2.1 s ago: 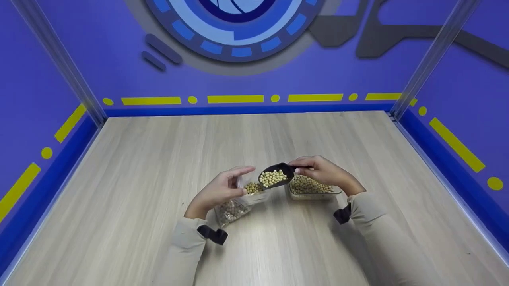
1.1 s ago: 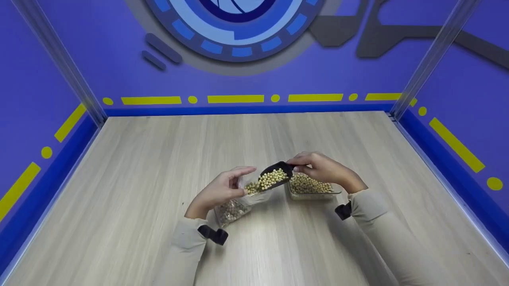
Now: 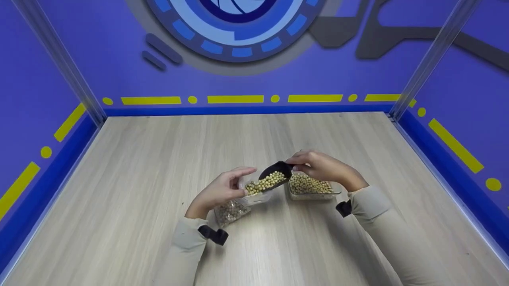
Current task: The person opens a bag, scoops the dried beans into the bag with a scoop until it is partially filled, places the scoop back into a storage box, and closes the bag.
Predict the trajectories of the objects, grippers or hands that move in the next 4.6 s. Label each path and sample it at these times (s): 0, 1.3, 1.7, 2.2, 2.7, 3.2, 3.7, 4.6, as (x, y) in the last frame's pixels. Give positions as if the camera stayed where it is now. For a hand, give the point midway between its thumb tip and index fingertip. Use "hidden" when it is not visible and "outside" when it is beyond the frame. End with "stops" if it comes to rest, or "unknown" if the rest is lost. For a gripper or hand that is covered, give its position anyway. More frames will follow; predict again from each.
black plastic scoop: (278, 173) (285, 170) (296, 168) (315, 166) (326, 168) (328, 171) (326, 172) (324, 175)
right hand: (292, 170) (299, 166) (310, 165) (327, 163) (338, 165) (341, 169) (338, 169) (335, 172)

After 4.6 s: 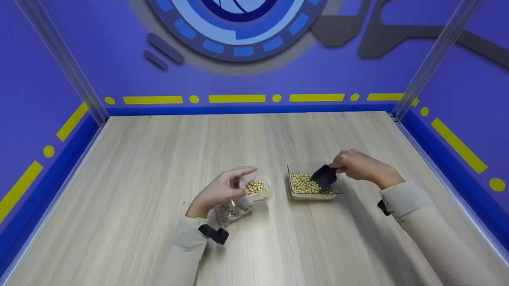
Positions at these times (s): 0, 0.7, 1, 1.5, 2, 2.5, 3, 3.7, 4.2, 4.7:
black plastic scoop: (325, 175) (322, 177) (322, 178) (317, 179) (315, 180) (314, 180) (312, 181) stops
right hand: (337, 172) (335, 175) (334, 175) (330, 178) (329, 177) (327, 178) (325, 180) stops

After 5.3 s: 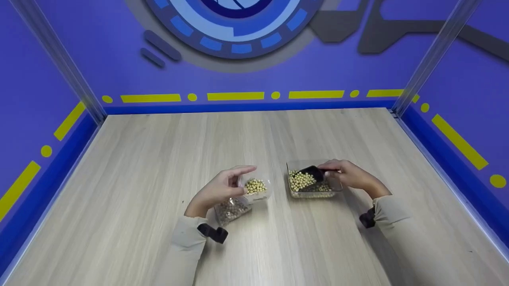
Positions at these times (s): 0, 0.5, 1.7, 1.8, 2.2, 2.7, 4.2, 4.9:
black plastic scoop: (309, 176) (309, 176) (311, 174) (311, 173) (311, 170) (309, 167) (288, 168) (279, 171)
right hand: (323, 174) (324, 173) (326, 171) (326, 170) (326, 168) (322, 164) (301, 165) (292, 168)

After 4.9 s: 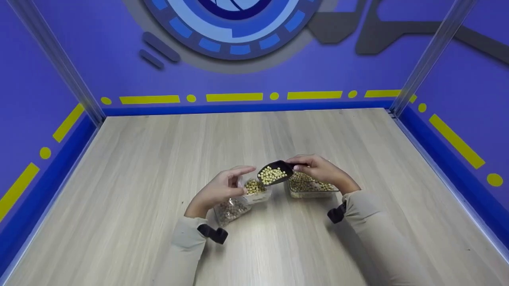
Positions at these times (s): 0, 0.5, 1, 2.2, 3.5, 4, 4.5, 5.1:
right hand: (292, 169) (289, 169) (288, 169) (288, 171) (288, 167) (288, 163) (288, 159) (289, 157)

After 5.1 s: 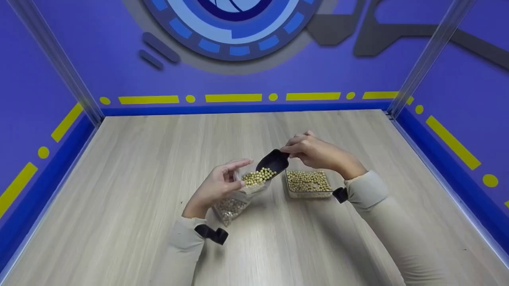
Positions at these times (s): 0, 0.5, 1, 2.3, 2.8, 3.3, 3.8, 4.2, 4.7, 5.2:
black plastic scoop: (274, 162) (274, 160) (274, 158) (288, 152) (300, 155) (308, 163) (311, 169) (309, 175) (309, 177) (315, 176)
right hand: (287, 157) (288, 155) (287, 153) (299, 149) (312, 153) (320, 161) (323, 170) (322, 174) (321, 174) (307, 168)

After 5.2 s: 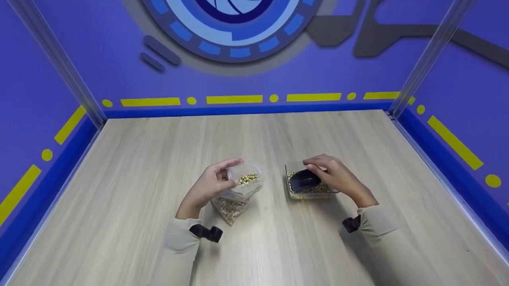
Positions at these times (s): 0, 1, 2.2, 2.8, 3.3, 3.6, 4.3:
clear zip bag with beans: (238, 192) (240, 194) (244, 194) (260, 182) stops
right hand: (307, 169) (270, 190) (275, 180) (286, 163) (292, 165) stops

